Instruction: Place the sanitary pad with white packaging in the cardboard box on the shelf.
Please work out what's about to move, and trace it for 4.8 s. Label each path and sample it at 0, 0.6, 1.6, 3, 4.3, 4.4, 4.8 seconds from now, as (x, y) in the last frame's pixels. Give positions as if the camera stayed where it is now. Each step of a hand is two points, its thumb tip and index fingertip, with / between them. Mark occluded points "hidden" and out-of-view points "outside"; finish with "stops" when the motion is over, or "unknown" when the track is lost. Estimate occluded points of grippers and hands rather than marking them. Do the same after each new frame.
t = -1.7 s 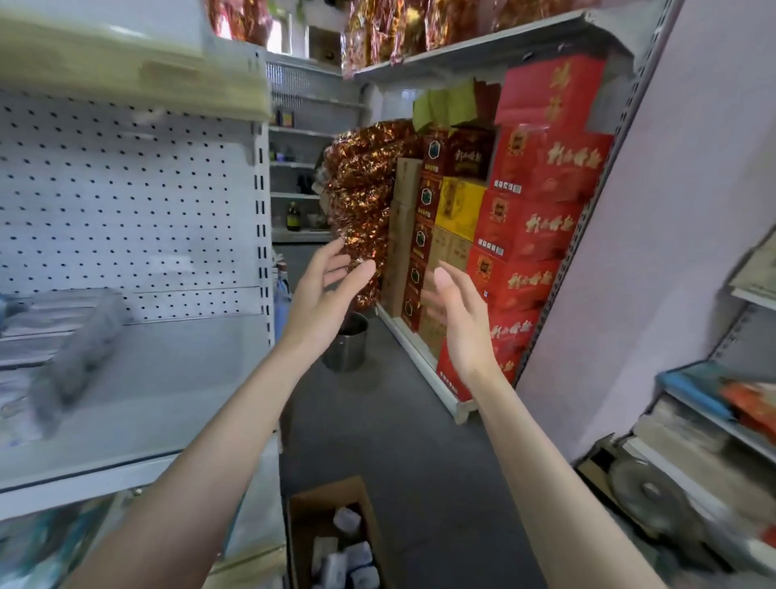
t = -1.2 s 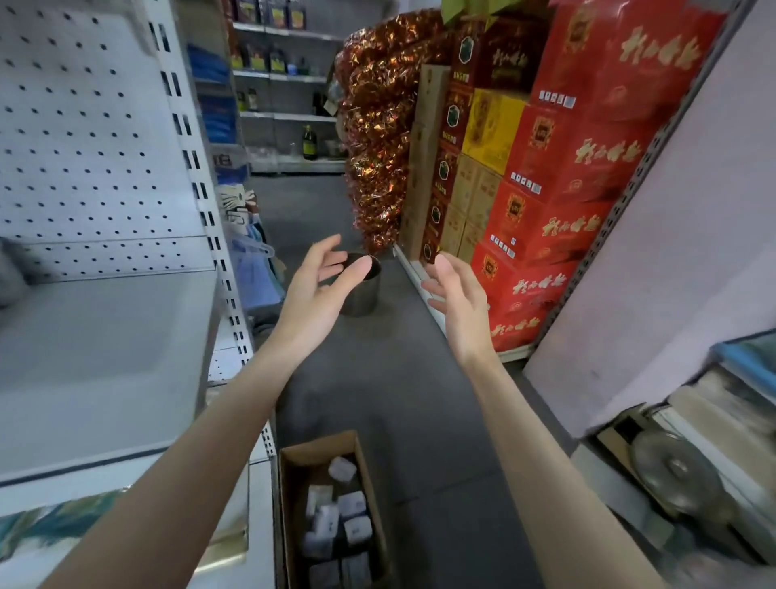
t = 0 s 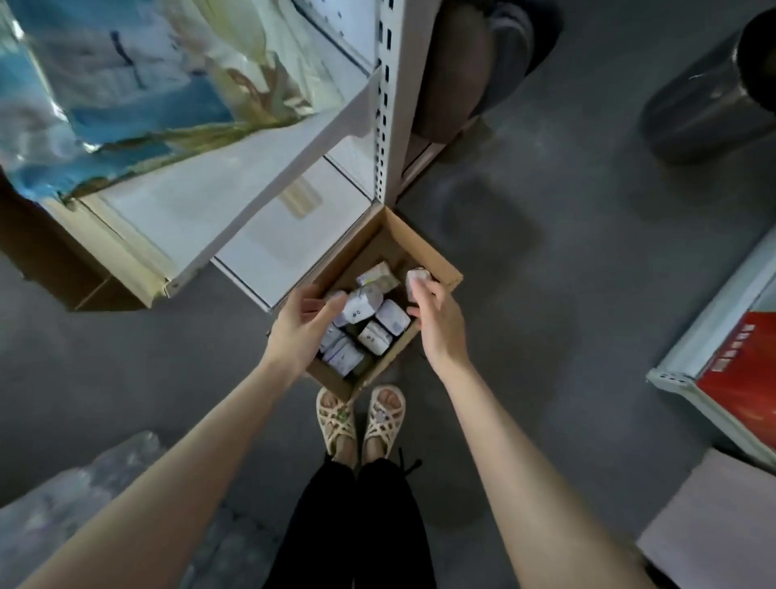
white ABC sanitary pad pack: (361, 304) (361, 304) (349, 310) (335, 312) hidden hidden hidden
white ABC sanitary pad pack: (377, 278) (377, 278) (377, 278) (375, 288) (396, 277) hidden hidden
left hand: (343, 293)/(325, 287) (342, 317)/(329, 318) (356, 322)/(339, 308) (333, 310)/(327, 313) unknown
right hand: (411, 274)/(408, 279) (377, 304)/(379, 310) (366, 297)/(360, 300) (365, 288)/(378, 288) unknown

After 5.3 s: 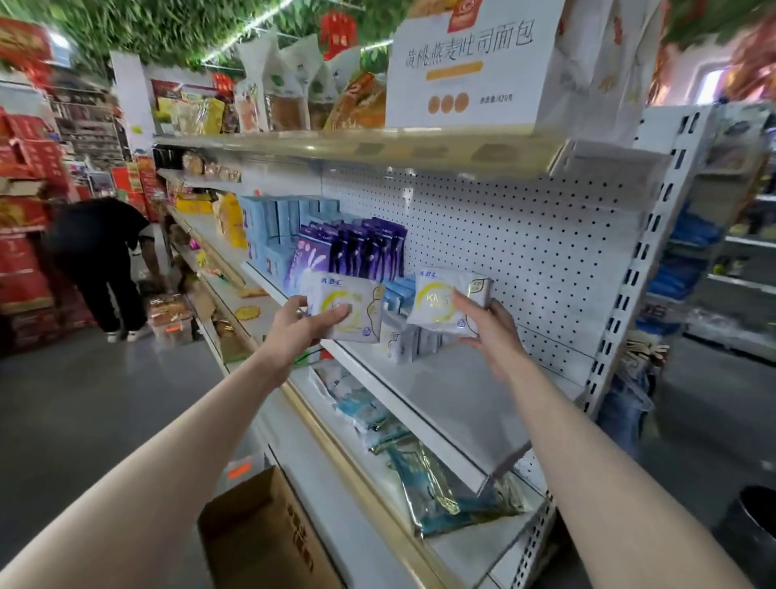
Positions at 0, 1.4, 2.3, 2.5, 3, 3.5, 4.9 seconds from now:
white ABC sanitary pad pack: (344, 307) (448, 271) (474, 286) (470, 284) (475, 274) stops
white ABC sanitary pad pack: (449, 304) (473, 284) (483, 283) (477, 280) (444, 285) stops
left hand: (353, 305)/(321, 298) (438, 268)/(440, 265) (457, 285)/(464, 277) (452, 281)/(460, 271) (429, 268)/(436, 275) (424, 263)/(433, 269) (425, 253)/(434, 258)
right hand: (449, 293)/(459, 297) (470, 278)/(480, 288) (479, 276)/(491, 289) (475, 273)/(485, 286) (437, 276)/(448, 276) (441, 277)/(450, 276) (454, 264)/(477, 276)

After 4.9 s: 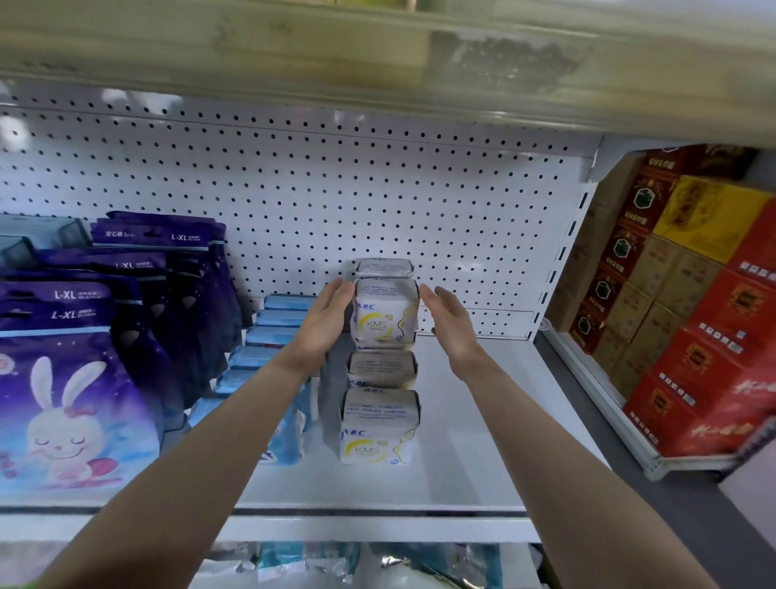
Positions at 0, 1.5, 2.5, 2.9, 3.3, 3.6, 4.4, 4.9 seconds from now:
white ABC sanitary pad pack: (384, 312) (362, 311) stops
white ABC sanitary pad pack: hidden hidden (633, 510) (633, 510) (633, 510) (633, 510) outside outside
left hand: (350, 279)/(342, 276) outside (619, 398)/(593, 397) (593, 510)/(574, 522) outside outside outside outside
right hand: (422, 284)/(434, 284) outside (633, 383)/(616, 386) (591, 471)/(581, 476) (562, 547)/(559, 552) (542, 571)/(540, 572) outside/(518, 585) (511, 578)/(512, 582)

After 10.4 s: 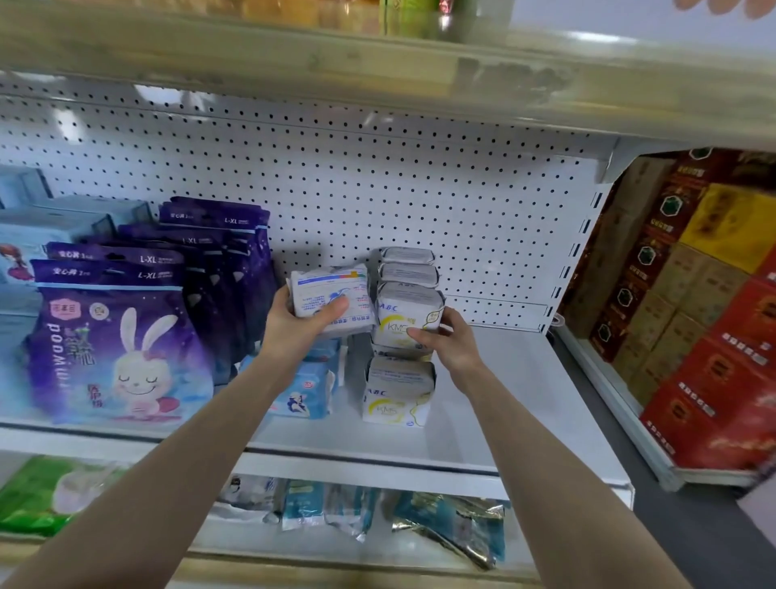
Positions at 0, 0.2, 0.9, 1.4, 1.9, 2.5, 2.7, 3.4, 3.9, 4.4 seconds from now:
white ABC sanitary pad pack: (331, 300) (330, 302) (379, 320) (411, 334) (413, 338) (413, 342) (409, 341) (408, 342) (406, 346) (404, 355)
white ABC sanitary pad pack: (407, 318) (405, 319) hidden hidden hidden (431, 326) stops
left hand: (343, 299)/(315, 283) (341, 300)/(313, 286) (386, 313)/(367, 304) (398, 322)/(394, 300) (399, 335)/(395, 302) (399, 360)/(388, 313) (398, 356)/(369, 302) (395, 338)/(380, 320) (379, 352)/(380, 332) (378, 357)/(381, 334)
right hand: (409, 333)/(425, 314) (408, 337)/(425, 315) (419, 300)/(399, 323) (446, 299)/(424, 310) (447, 310)/(426, 321) (438, 348)/(438, 333) (435, 342)/(432, 319) (424, 345)/(432, 327) (432, 358)/(432, 339) (431, 373)/(431, 347)

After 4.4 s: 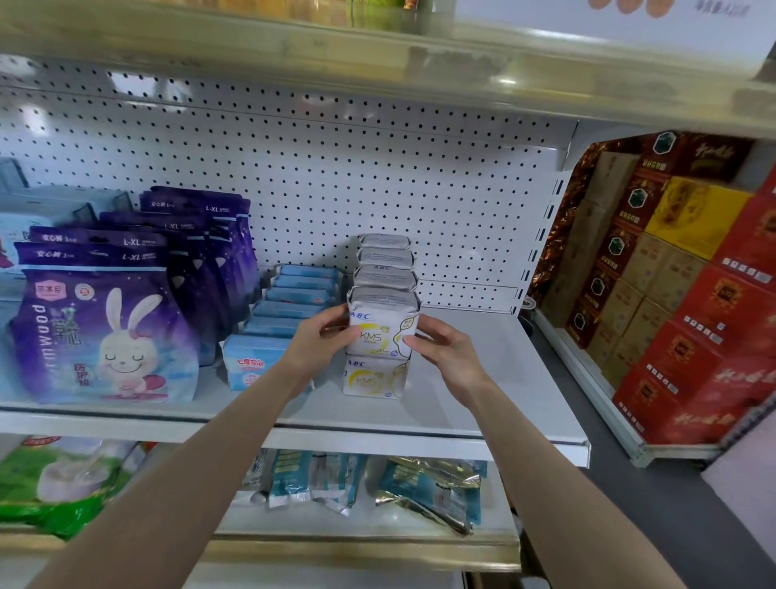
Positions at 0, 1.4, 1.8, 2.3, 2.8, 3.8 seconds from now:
white ABC sanitary pad pack: (382, 327) (339, 316) (339, 316) hidden hidden hidden
white ABC sanitary pad pack: hidden (516, 580) (516, 580) (516, 580) (516, 580) outside
left hand: (357, 328)/(359, 308) (468, 293)/(451, 252) (659, 307)/(632, 272) (692, 332)/(664, 320) (602, 393)/(577, 393) outside
right hand: (407, 342)/(407, 319) (560, 286)/(552, 276) (730, 319)/(719, 306) (740, 339)/(728, 335) (628, 387)/(619, 389) (529, 558)/(527, 555)

